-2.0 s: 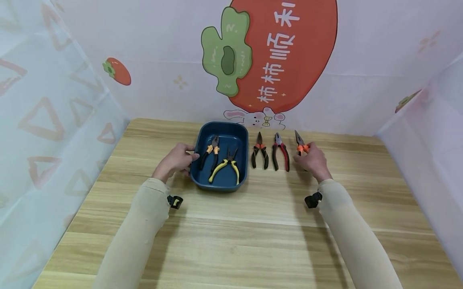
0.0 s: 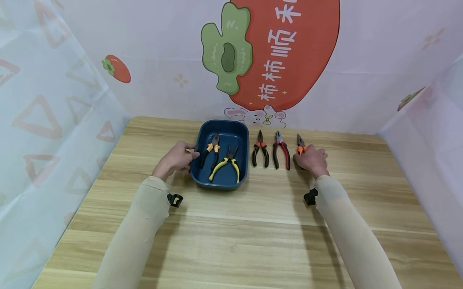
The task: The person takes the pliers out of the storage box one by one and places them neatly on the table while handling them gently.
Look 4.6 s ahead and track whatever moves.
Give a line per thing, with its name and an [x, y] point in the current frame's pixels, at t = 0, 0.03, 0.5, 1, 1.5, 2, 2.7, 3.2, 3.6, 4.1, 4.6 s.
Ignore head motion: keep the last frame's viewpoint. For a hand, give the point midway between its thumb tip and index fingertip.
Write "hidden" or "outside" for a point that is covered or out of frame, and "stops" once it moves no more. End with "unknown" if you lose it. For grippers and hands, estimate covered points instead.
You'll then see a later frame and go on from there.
right hand: [300, 155] [300, 155] [300, 154] [300, 154] [299, 153] [285, 144] [244, 143] [224, 147] [213, 147] [208, 148] [205, 147]

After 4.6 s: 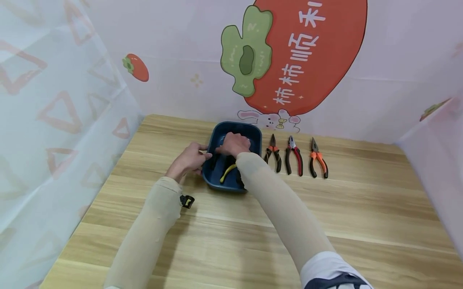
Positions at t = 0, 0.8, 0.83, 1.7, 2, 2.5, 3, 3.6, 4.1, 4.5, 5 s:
black combination pliers with pale orange collars: hidden hidden hidden hidden [229, 144] [233, 147] [234, 157] [234, 157] [234, 157] [234, 154] [235, 145]
right hand: [218, 148] [216, 150] [216, 150] [218, 143] [220, 150] [226, 153] [229, 163] [230, 165] [233, 165] [234, 162] [231, 153]

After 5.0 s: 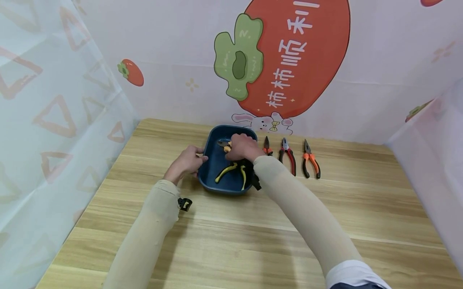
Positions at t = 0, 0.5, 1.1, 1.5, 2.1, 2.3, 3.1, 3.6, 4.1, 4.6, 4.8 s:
black combination pliers with pale orange collars: [229, 147] [239, 139] [272, 143] [284, 149] [309, 156] [313, 158] [328, 159] stops
right hand: [226, 155] [235, 146] [268, 146] [282, 151] [306, 157] [311, 159] [324, 167] stops

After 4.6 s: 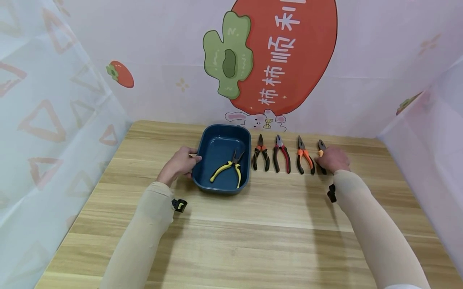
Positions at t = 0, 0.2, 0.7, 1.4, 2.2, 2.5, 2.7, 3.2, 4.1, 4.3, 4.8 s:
yellow-handled long-nose pliers: [233, 164] [233, 164] [233, 164] [233, 164] [233, 164] [228, 165] [226, 164] [222, 163] [220, 159] stops
right hand: [318, 162] [319, 162] [307, 157] [238, 157] [221, 158] [217, 157] [213, 154] [208, 160] [211, 164] [213, 166] [216, 165]

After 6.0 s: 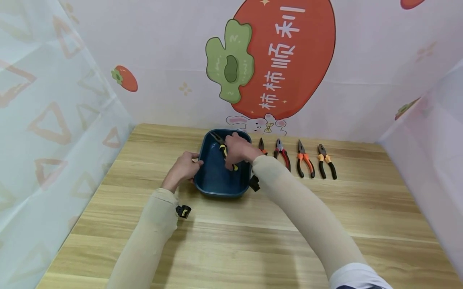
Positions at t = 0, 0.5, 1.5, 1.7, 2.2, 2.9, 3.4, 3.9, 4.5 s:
yellow-handled long-nose pliers: [226, 148] [232, 141] [276, 145] [287, 147] [313, 151] [347, 157] stops
right hand: [223, 158] [229, 150] [272, 152] [283, 155] [310, 159] [343, 165] [347, 168] [346, 165] [344, 162]

